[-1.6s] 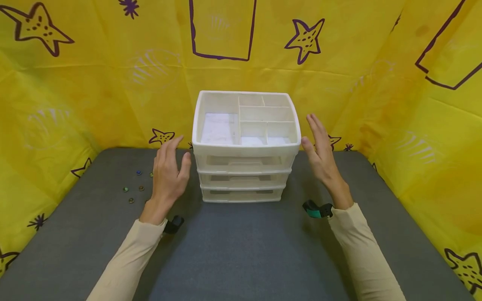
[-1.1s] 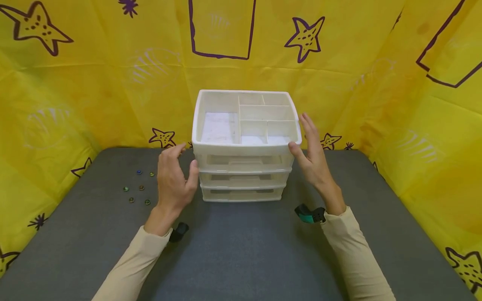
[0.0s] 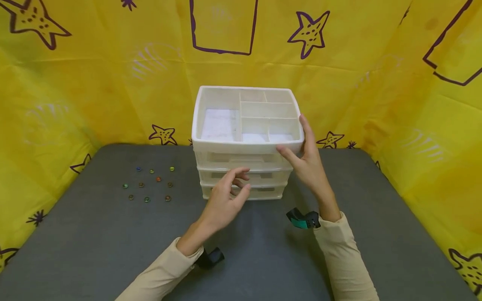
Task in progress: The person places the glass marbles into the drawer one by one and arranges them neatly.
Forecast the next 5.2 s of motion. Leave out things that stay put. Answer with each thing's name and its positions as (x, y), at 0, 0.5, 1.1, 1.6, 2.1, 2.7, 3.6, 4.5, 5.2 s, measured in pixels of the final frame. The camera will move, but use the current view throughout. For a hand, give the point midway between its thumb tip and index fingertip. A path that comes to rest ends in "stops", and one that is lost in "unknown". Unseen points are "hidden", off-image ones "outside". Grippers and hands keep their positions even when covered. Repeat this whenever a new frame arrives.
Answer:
clear plastic drawer: (244, 160) (244, 160) (244, 159) (244, 160) (244, 164) (245, 168) (246, 172) (248, 176) (249, 179)
left hand: (248, 178) (249, 171) (249, 165) (248, 166) (248, 171) (248, 176) (249, 184) (252, 193) (253, 197)

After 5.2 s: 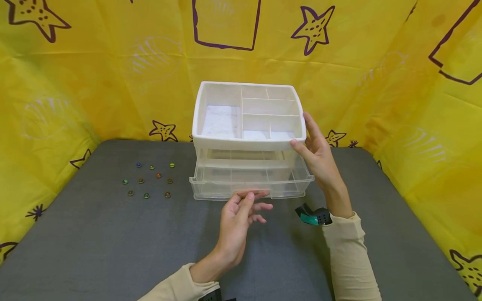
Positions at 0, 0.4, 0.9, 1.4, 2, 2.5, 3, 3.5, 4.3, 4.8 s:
left hand: (254, 195) (254, 196) (262, 203) (270, 207) (262, 204) (239, 187) (198, 162) (179, 148) (176, 159) (174, 170)

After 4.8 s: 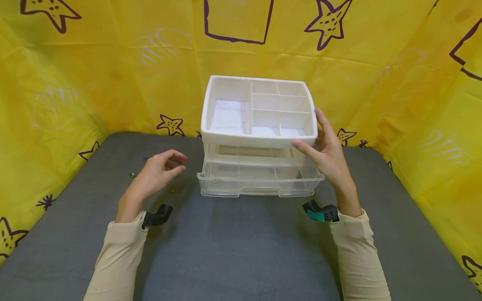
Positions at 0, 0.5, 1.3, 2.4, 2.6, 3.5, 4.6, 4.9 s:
amber glass marble: (174, 189) (174, 189) hidden (177, 189) (179, 188) (182, 171) (182, 152) (182, 150)
left hand: (181, 165) (180, 175) (173, 188) (175, 194) (177, 192) (179, 174) (179, 155) (179, 154)

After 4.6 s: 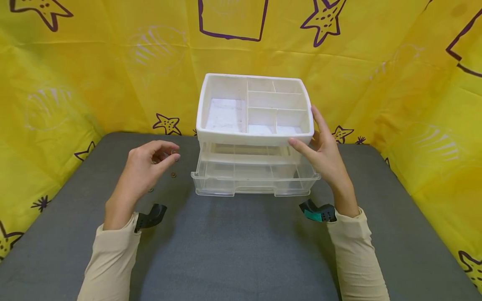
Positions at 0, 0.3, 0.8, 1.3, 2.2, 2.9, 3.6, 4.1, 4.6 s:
amber glass marble: (175, 152) (176, 150) (177, 149) (181, 150) (206, 156) (230, 157) (236, 160) (239, 164) (241, 168)
left hand: (175, 154) (174, 153) (174, 153) (179, 153) (205, 158) (230, 161) (237, 163) (238, 168) (239, 172)

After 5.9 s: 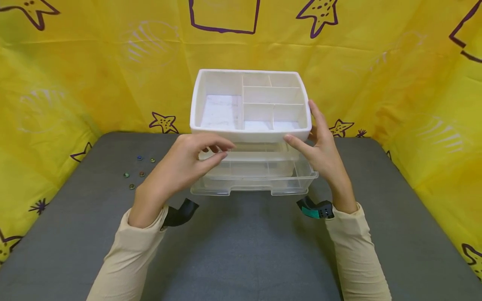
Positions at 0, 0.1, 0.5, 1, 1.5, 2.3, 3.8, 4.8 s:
left hand: (226, 154) (223, 152) (210, 148) (191, 148) (179, 147) (178, 151) (177, 172) (179, 180)

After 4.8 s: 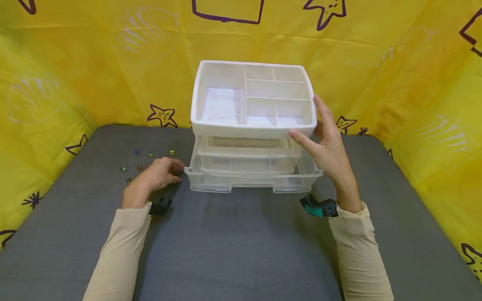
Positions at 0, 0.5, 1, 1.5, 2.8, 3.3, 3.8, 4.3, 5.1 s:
dark olive glass marble: hidden hidden hidden hidden (177, 169) (175, 161) (174, 153) (176, 147) (180, 144)
left hand: (178, 176) (178, 181) (173, 174) (170, 169) (173, 172) (172, 163) (171, 155) (174, 150) (179, 146)

